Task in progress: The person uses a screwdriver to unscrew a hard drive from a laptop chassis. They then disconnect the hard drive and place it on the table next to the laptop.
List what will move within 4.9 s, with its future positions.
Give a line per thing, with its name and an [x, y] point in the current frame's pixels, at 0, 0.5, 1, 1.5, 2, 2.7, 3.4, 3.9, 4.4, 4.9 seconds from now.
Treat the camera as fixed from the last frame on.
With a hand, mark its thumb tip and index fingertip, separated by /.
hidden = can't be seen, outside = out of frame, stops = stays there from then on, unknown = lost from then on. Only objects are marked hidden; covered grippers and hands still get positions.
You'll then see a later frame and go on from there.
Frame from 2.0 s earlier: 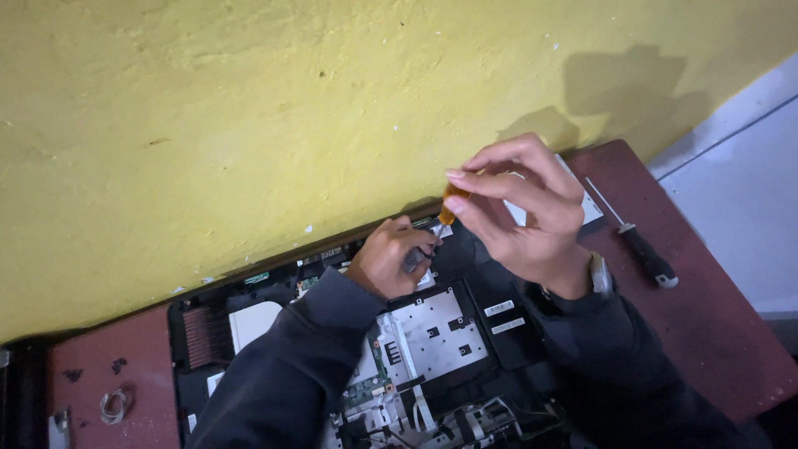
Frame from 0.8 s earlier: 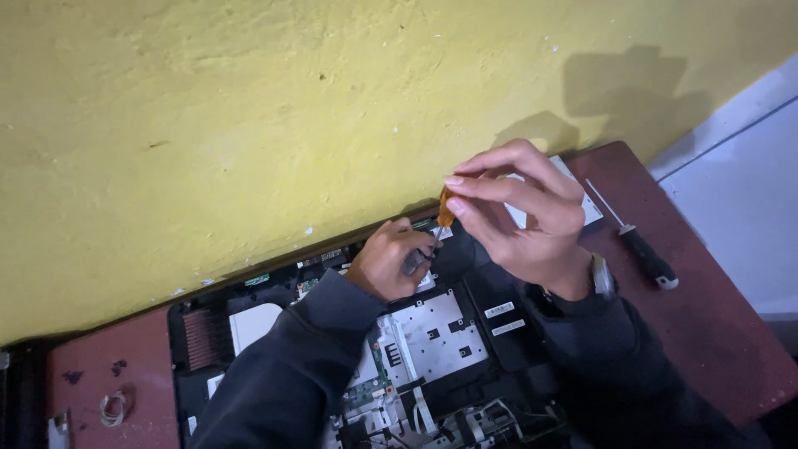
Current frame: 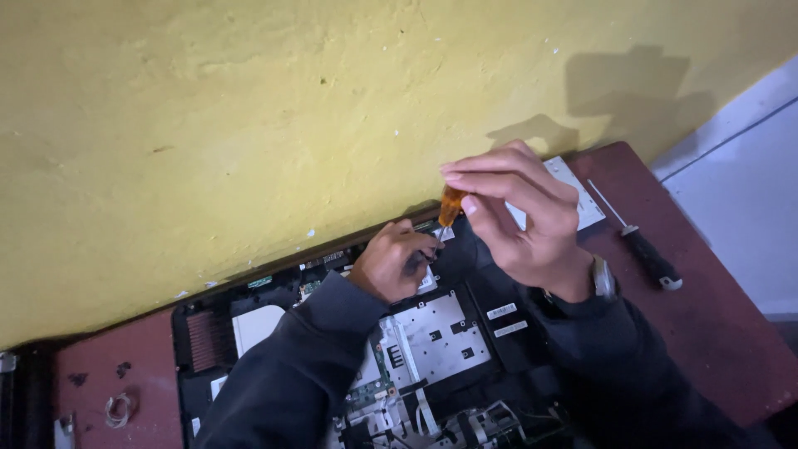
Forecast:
orange-handled screwdriver: [448, 216] [450, 218] [446, 217] [446, 214] [457, 213] [488, 204] [481, 213] [456, 225] stops
left hand: [420, 261]/[440, 248] [420, 261]/[439, 246] [434, 262]/[440, 246] [434, 261]/[442, 240] [433, 261]/[437, 240] [431, 269]/[438, 251] [415, 279]/[426, 263] [444, 276]/[444, 266] stops
right hand: [464, 196]/[451, 180] [462, 203]/[452, 182] [446, 204]/[444, 179] [443, 200]/[447, 176] [454, 194]/[458, 174] [488, 181]/[501, 161] [478, 190]/[486, 168] [447, 210]/[447, 187] stops

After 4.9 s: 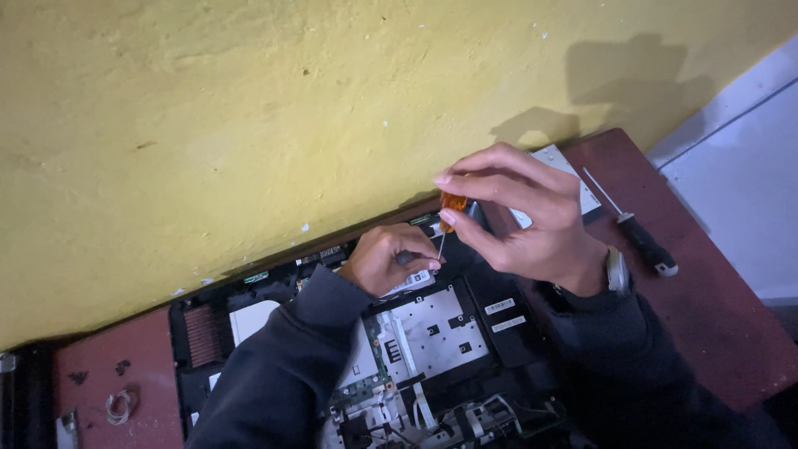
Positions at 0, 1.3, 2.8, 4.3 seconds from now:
orange-handled screwdriver: [448, 221] [447, 235] [452, 235] [454, 240]
right hand: [438, 207]/[438, 185] [448, 219]/[445, 211] [459, 223]/[453, 218] [457, 236]/[458, 231]

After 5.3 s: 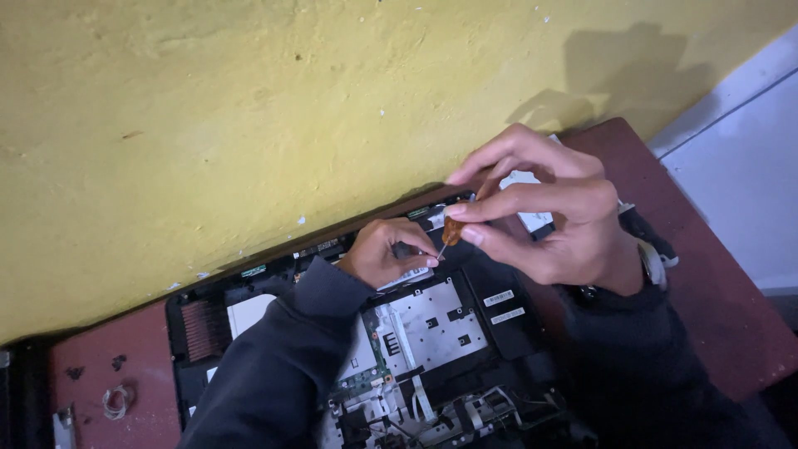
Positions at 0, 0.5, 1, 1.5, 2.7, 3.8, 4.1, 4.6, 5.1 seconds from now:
right hand: [460, 225]/[456, 221] [452, 226]/[448, 218] [457, 219]/[450, 216] [454, 223]/[453, 204] [458, 224]/[452, 227] [462, 223]/[456, 214] [458, 227]/[458, 226] stops

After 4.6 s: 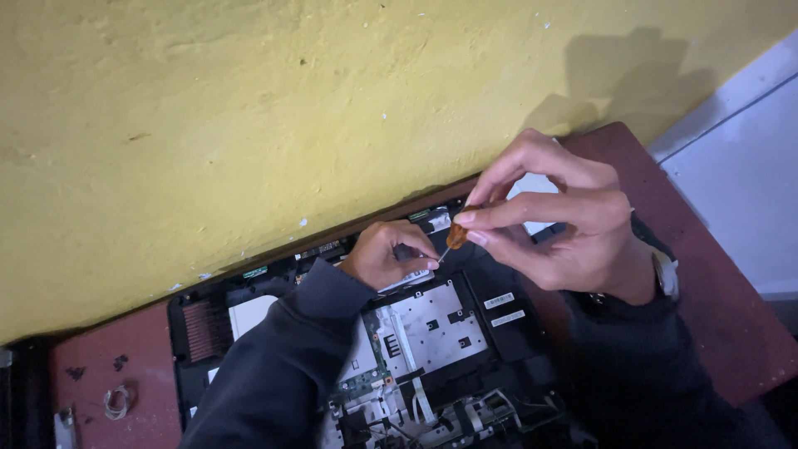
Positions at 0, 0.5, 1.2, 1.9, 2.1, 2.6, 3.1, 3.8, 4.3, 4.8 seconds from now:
right hand: [465, 227]/[461, 225] [466, 234]/[462, 227] [474, 220]/[465, 217] [476, 225]/[465, 224] [469, 225]/[466, 224] [472, 224]/[466, 226] [472, 224]/[466, 224] [479, 219]/[469, 218] stops

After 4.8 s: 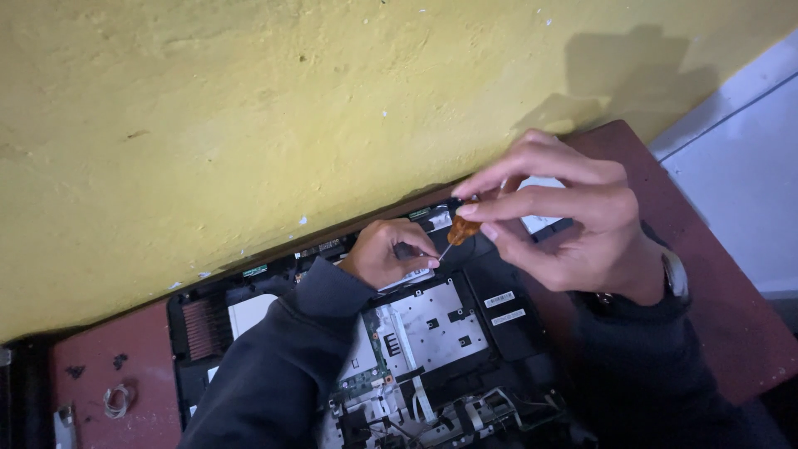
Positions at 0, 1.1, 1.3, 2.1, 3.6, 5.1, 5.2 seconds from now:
left hand: [439, 267]/[441, 260] [439, 265]/[440, 259] [440, 266]/[441, 260] [438, 258]/[442, 256] [424, 250]/[442, 252] stops
right hand: [476, 216]/[463, 215] [472, 223]/[461, 218] [460, 230]/[461, 219] [476, 216]/[470, 210] [478, 211]/[465, 201] [467, 225]/[461, 213] [464, 222]/[463, 205]

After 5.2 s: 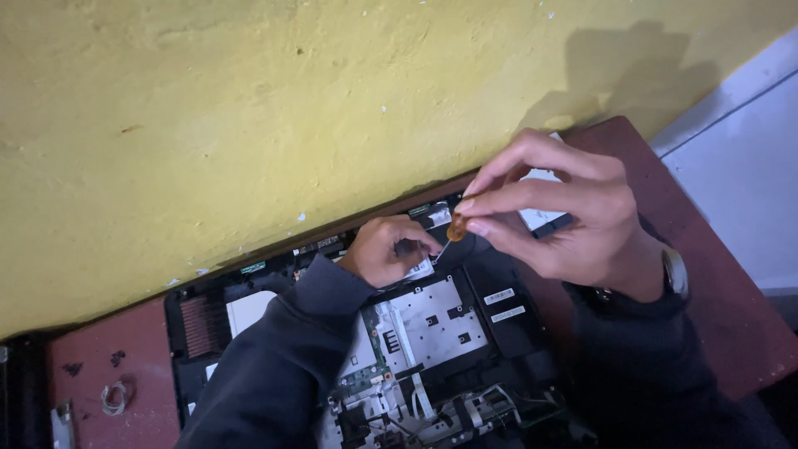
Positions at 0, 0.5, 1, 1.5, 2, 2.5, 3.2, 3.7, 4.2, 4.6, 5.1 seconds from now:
orange-handled screwdriver: [456, 231] [458, 226] [456, 223] [461, 218] [512, 165] [499, 173] [587, 137] [575, 209] [553, 257] stops
left hand: [425, 251]/[440, 251] [423, 259]/[437, 258] [431, 262]/[438, 261] [430, 257]/[430, 259] [412, 251]/[413, 254] [416, 253]/[413, 254] [419, 255]/[423, 246] [419, 247]/[419, 246] [417, 253]/[414, 250] stops
right hand: [464, 221]/[462, 203] [467, 216]/[464, 191] [466, 214]/[456, 182] [464, 215]/[463, 174] [534, 143]/[554, 102] [514, 150]/[528, 111] [574, 97]/[589, 56] [587, 221]/[620, 227] [558, 275]/[570, 269] stops

